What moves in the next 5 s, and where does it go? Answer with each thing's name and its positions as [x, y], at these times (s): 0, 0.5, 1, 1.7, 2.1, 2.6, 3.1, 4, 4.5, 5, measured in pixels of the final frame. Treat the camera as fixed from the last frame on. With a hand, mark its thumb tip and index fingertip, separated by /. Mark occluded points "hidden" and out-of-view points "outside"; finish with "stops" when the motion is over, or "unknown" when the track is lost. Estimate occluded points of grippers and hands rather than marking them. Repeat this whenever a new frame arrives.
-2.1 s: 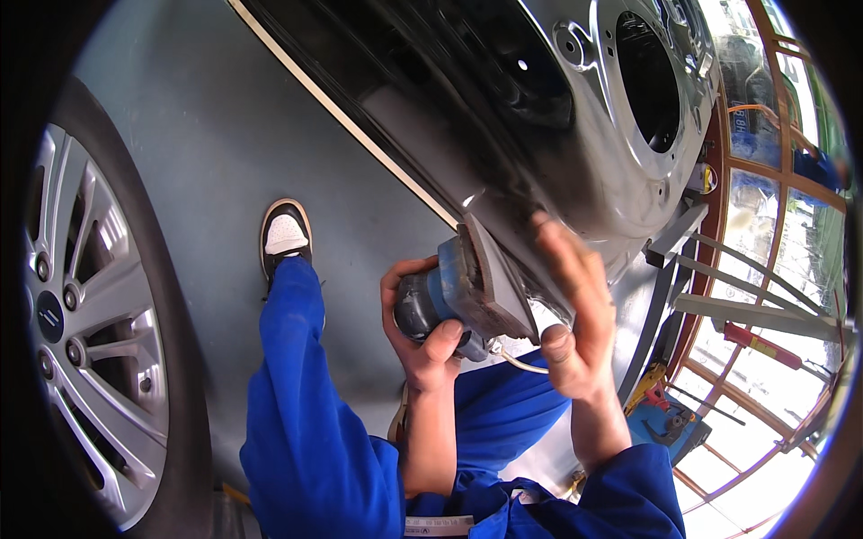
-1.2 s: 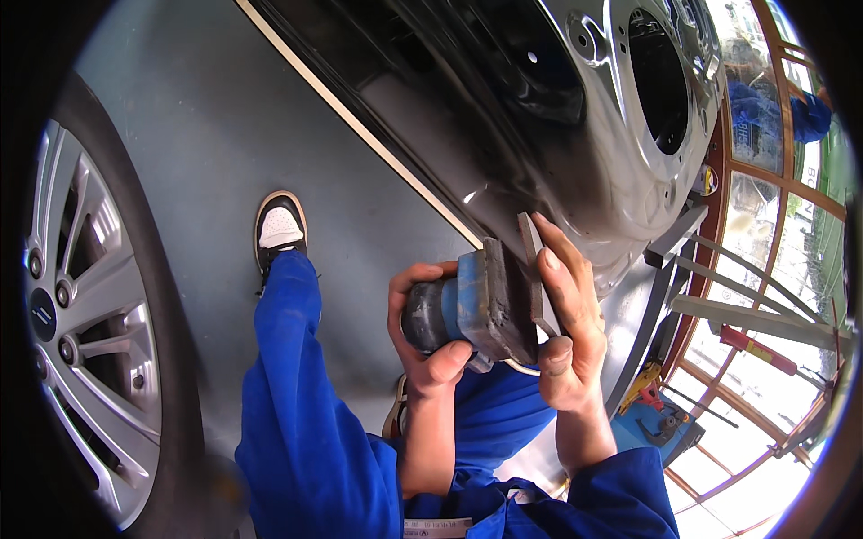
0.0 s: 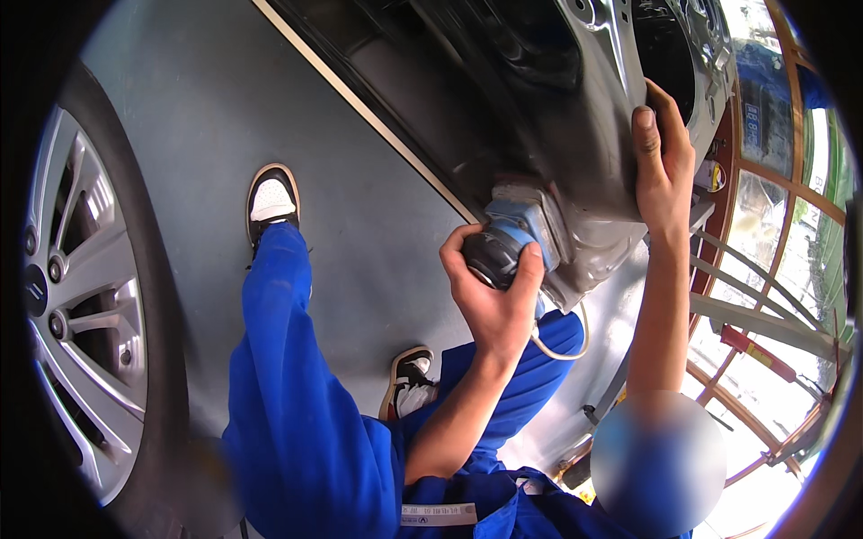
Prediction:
blue pneumatic orbital sander: [510, 239] [522, 267] [508, 237] [497, 217] [521, 239] [522, 238] [518, 226] [490, 216] [487, 205] [442, 133]
red-backed sanding pad: [546, 216] [553, 248] [546, 215] [535, 191] [568, 227] [567, 225] [566, 204] [522, 180] [521, 172] [487, 100]
left hand: [534, 248]/[482, 230] [530, 261]/[490, 244] [522, 234]/[482, 224] [521, 227]/[480, 212] [534, 245]/[489, 220] [532, 244]/[489, 222] [536, 241]/[483, 213] [488, 218]/[440, 204] [483, 209]/[439, 190] [428, 124]/[386, 125]
right hand: [634, 106]/[639, 80] [630, 107]/[637, 81] [632, 103]/[640, 76] [637, 103]/[637, 76] [637, 106]/[642, 82] [644, 106]/[644, 81] [640, 106]/[643, 83] [623, 107]/[632, 80] [613, 112]/[628, 84] unknown

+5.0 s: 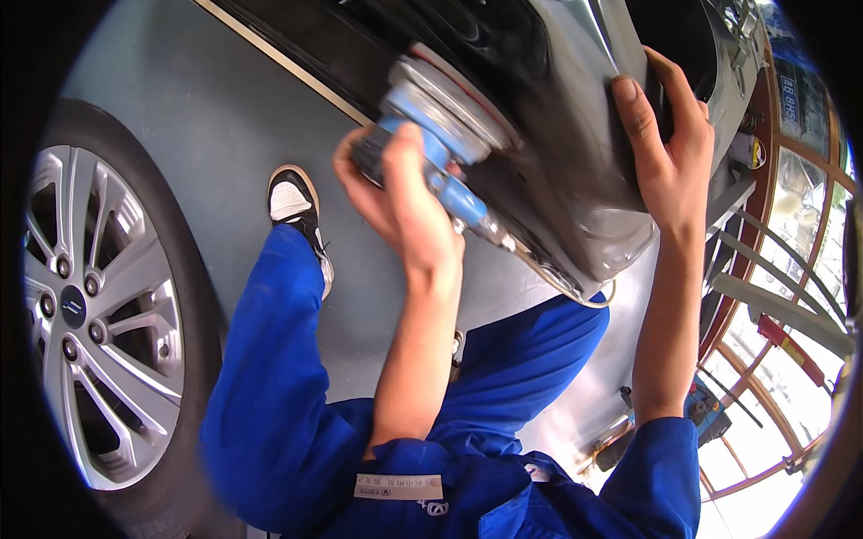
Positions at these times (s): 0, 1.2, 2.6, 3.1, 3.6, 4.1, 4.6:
blue pneumatic orbital sander: [423, 131] [399, 116] [400, 102] [362, 78] [339, 61] [414, 106] [395, 94]
red-backed sanding pad: [468, 90] [429, 64] [439, 57] [396, 30] [375, 16] [460, 65] [438, 49]
left hand: [400, 127]/[370, 127] [373, 121]/[369, 123] [371, 92]/[355, 102] [336, 73]/[332, 85] [319, 64]/[317, 74] [369, 90]/[347, 95] [354, 84]/[339, 90]

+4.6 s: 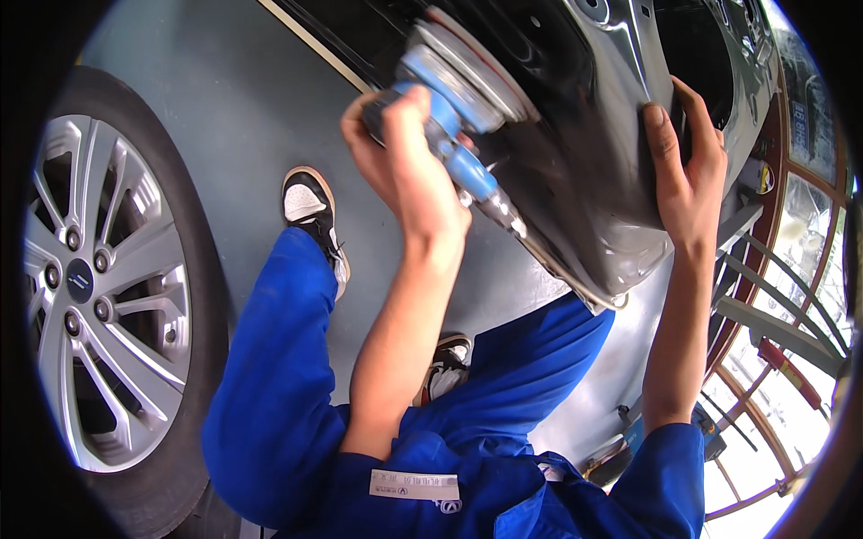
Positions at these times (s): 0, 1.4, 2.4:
blue pneumatic orbital sander: [440, 100] [401, 107] [409, 115]
red-backed sanding pad: [484, 61] [426, 59] [432, 69]
left hand: [404, 85]/[382, 90] [351, 115]/[385, 96] [360, 125]/[388, 102]

